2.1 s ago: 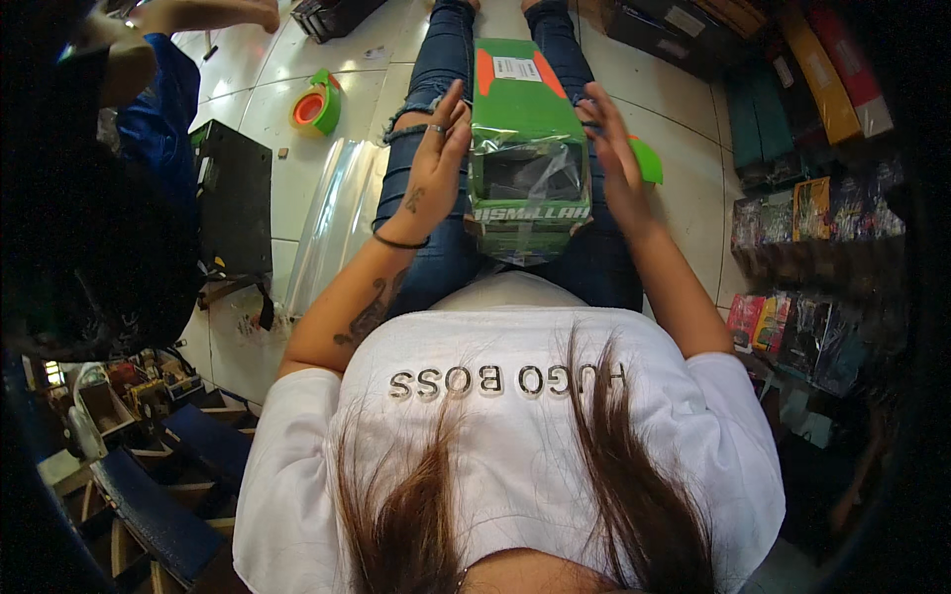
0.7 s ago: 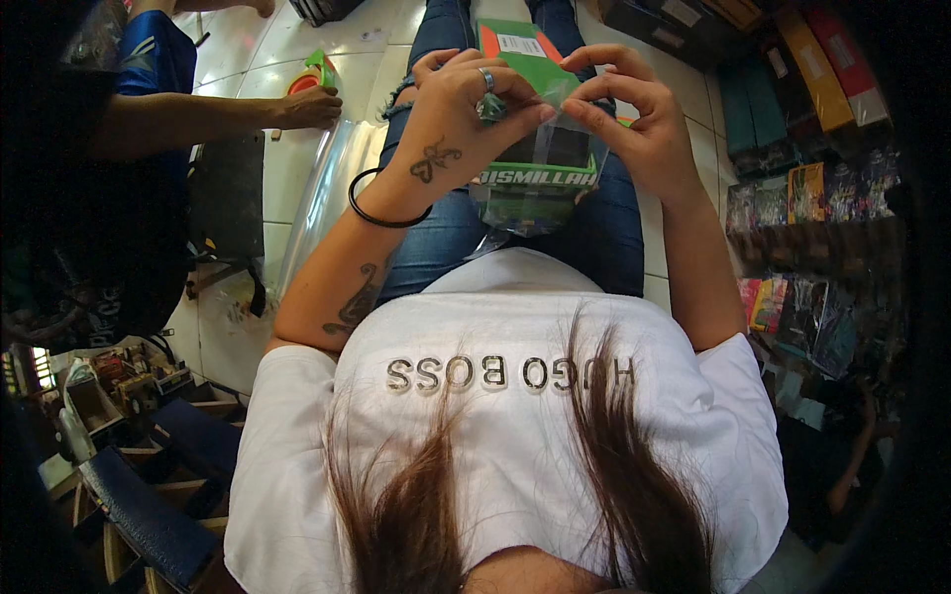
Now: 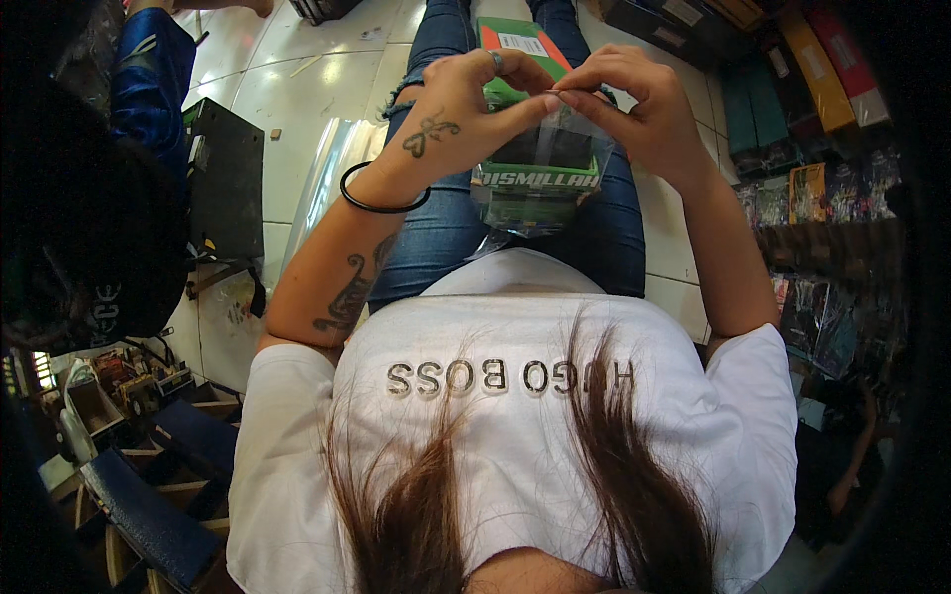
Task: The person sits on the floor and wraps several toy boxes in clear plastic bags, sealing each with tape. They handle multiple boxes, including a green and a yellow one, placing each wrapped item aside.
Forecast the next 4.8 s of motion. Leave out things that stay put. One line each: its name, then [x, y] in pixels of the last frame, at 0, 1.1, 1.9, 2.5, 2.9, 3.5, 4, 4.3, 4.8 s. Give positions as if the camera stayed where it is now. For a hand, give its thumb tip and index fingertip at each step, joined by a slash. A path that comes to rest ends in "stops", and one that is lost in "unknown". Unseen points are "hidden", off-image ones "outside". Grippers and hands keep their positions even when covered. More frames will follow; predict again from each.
green toy bus in clear plastic wrap: [535, 131] [532, 129] [582, 115] [565, 126] [563, 124] [562, 126] stops
left hand: [550, 100]/[542, 88] [545, 102]/[532, 81] [546, 102]/[541, 104] [574, 104]/[562, 91] [576, 97]/[564, 85] [571, 106]/[562, 99] [568, 90]/[561, 90] [566, 94]/[554, 92] [565, 99]/[564, 101]
right hand: [566, 105]/[567, 91] [569, 104]/[569, 91] [596, 84]/[602, 47] [587, 108]/[587, 95] [593, 86]/[595, 66] [588, 106]/[588, 96] [584, 97]/[583, 87] [580, 113]/[586, 91] [581, 113]/[586, 96]

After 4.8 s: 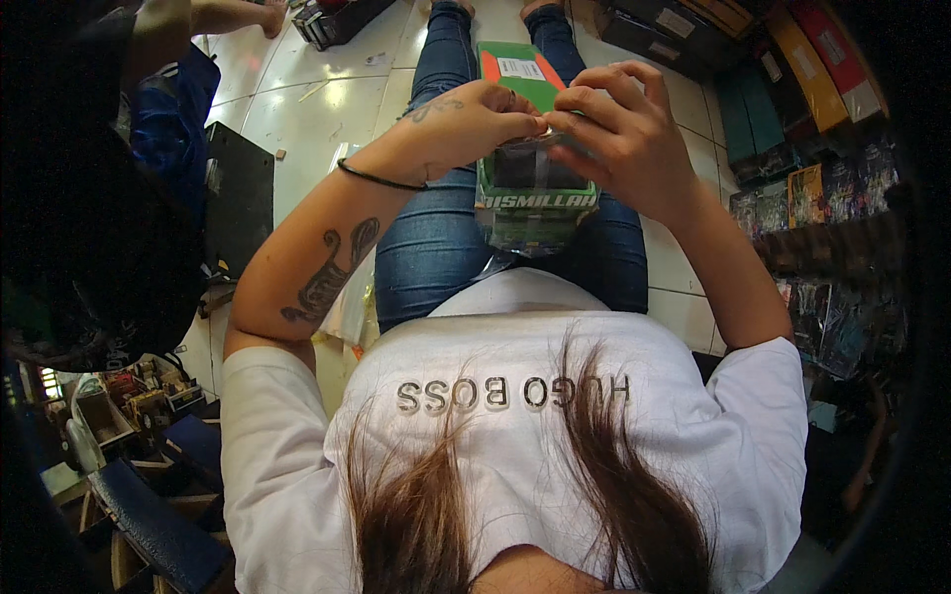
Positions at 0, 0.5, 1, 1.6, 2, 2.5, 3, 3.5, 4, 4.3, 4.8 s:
left hand: [543, 124]/[544, 125] [533, 147]/[530, 135] [534, 136]/[528, 124] [529, 151]/[523, 140] [509, 147]/[507, 131] [531, 140]/[523, 138] [530, 150]/[522, 143] [516, 148]/[508, 132] [532, 145]/[520, 133] [528, 156]/[524, 138] [524, 160]/[521, 148]
right hand: [558, 137]/[563, 119] [567, 139]/[573, 127] [555, 147]/[557, 134] [578, 143]/[581, 130] [552, 158]/[556, 145] [555, 157]/[552, 136] [581, 148]/[588, 130] [551, 158]/[559, 146] [554, 159]/[553, 140] [550, 155]/[544, 136] [562, 160]/[564, 140]

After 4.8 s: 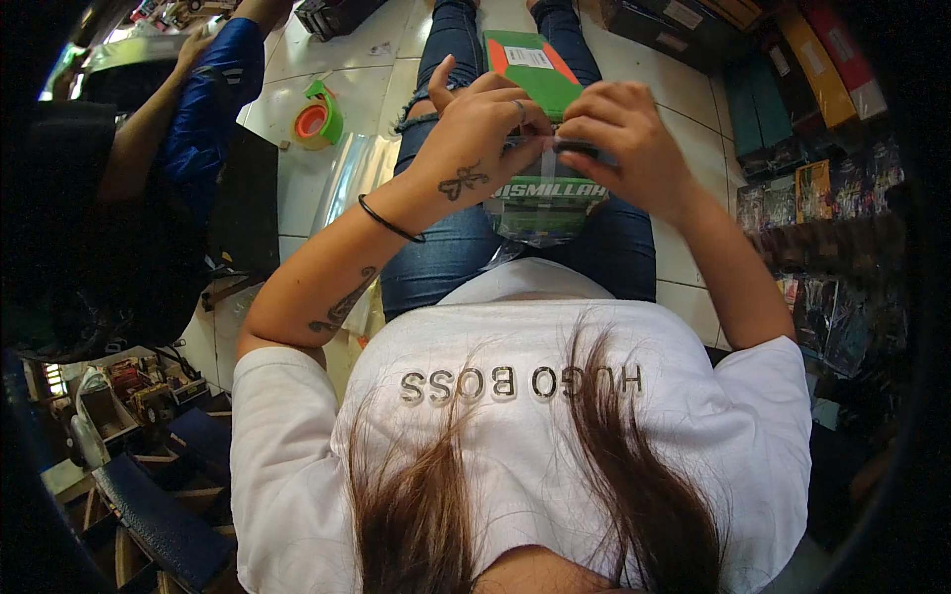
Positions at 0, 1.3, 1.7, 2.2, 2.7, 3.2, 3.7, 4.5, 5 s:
green toy bus in clear plastic wrap: [544, 141] [540, 139] [540, 139] [541, 139] [563, 103] [570, 70] [544, 67] [557, 76] [559, 77]
green and orange tape dispenser: [653, 156] [653, 156] [653, 156] [653, 156] [646, 134] [723, 105] [643, 14] [667, 163] [675, 184]
left hand: [538, 148]/[536, 136] [539, 147]/[535, 128] [535, 142]/[533, 130] [498, 171]/[505, 123] [545, 199]/[580, 141] [604, 166]/[621, 107] [606, 170]/[620, 119] [604, 170]/[612, 125] [590, 172]/[618, 136]
right hand: [577, 149]/[579, 128] [554, 142]/[553, 124] [607, 132]/[615, 122] [565, 143]/[574, 142] [634, 137]/[649, 118] [733, 141]/[738, 121] [681, 57]/[659, 30] [688, 241]/[693, 183] [666, 238]/[655, 191]

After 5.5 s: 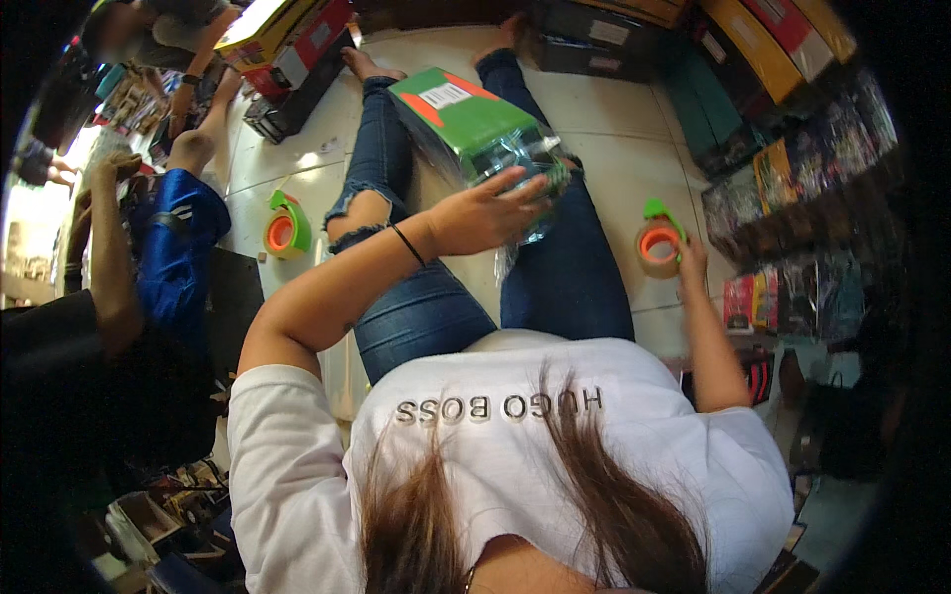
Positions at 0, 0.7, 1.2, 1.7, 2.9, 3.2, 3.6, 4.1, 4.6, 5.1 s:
green toy bus in clear plastic wrap: [478, 146] [486, 123] [495, 97] [455, 107] [447, 114] [444, 126] [438, 111] [425, 132] [452, 37] [534, 111]
left hand: [509, 243]/[541, 220] [433, 182]/[519, 111] [442, 208]/[386, 82] [392, 214]/[347, 137] [372, 223]/[358, 188] [367, 226]/[357, 194] [375, 210]/[371, 183] [382, 197]/[379, 179] [290, 98]/[324, 77] [394, 80]/[413, 77]
right hand: [674, 239]/[678, 224] [667, 206]/[696, 176] [580, 164]/[594, 141] [518, 177]/[518, 143] [580, 141]/[508, 153] [611, 178]/[507, 179] [523, 193]/[496, 136] [521, 118]/[485, 92] [573, 167]/[550, 86] [555, 239]/[577, 165]

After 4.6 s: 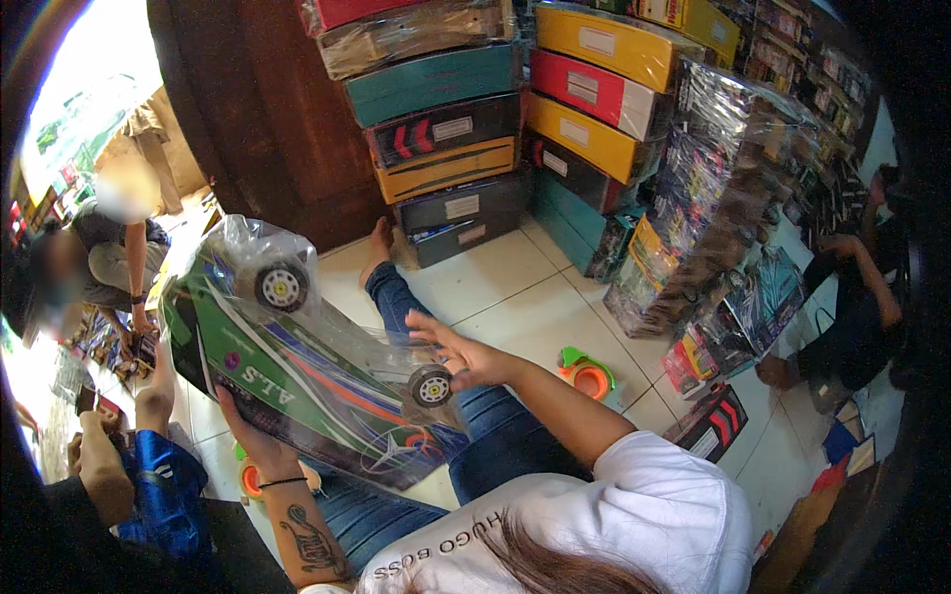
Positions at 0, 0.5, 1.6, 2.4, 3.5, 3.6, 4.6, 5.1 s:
green toy bus in clear plastic wrap: [305, 364] [383, 383] [558, 272] [545, 270] stops
yellow toy bus: [189, 268] [189, 268] [189, 268] [189, 268] [197, 273] [195, 273] [356, 296] [393, 346]
left hand: [221, 393]/[240, 363] [292, 359]/[307, 344] [424, 394]/[439, 378] [430, 402]/[442, 388] [146, 302]/[152, 307] [145, 304]/[152, 309] [238, 363]/[195, 354] [343, 406]/[328, 364]
right hand: [451, 391]/[415, 313] [462, 450]/[464, 371] [603, 282]/[597, 284] [548, 310]/[560, 275] [413, 296]/[409, 283] [413, 298]/[407, 284] [406, 263]/[363, 261] [459, 362]/[423, 352]

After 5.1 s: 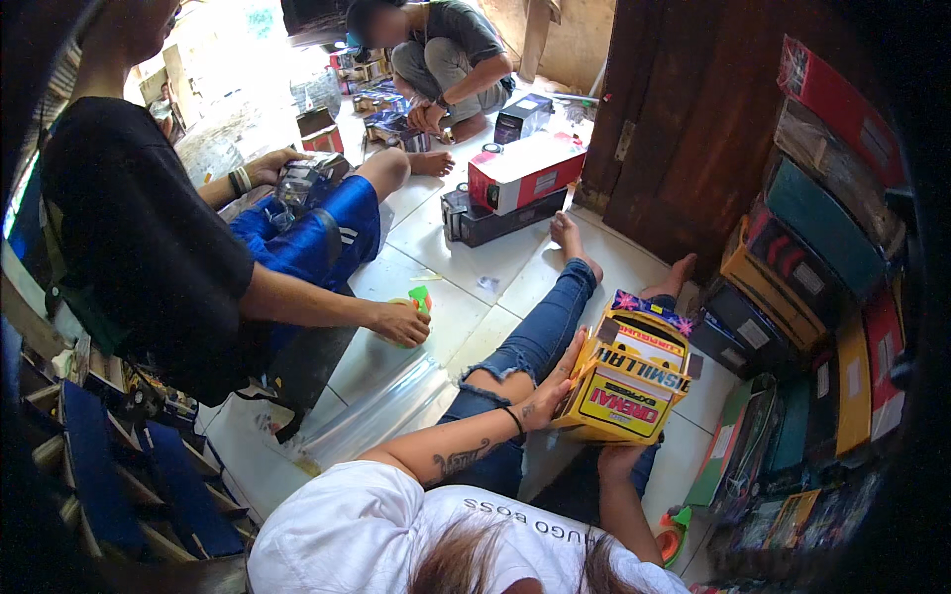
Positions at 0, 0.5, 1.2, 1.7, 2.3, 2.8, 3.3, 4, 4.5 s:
clear plastic bag: [379, 408] [379, 408] [345, 349] [442, 417] [497, 420] [629, 438] [580, 432] [664, 472] [703, 492]
left hand: [567, 381]/[584, 336] [463, 398]/[445, 357] [289, 339]/[321, 373] [454, 458]/[441, 429] [306, 410]/[301, 416] [489, 414]/[468, 390] [448, 403]/[447, 413] [593, 430]/[595, 437] [673, 514]/[734, 444]
right hand: [649, 441]/[639, 405] [690, 430]/[685, 407] [555, 467]/[565, 458] [438, 425]/[444, 439] [771, 385]/[760, 375] [765, 446]/[761, 447] [732, 449]/[734, 451] [701, 502]/[715, 490] [773, 481]/[771, 475]

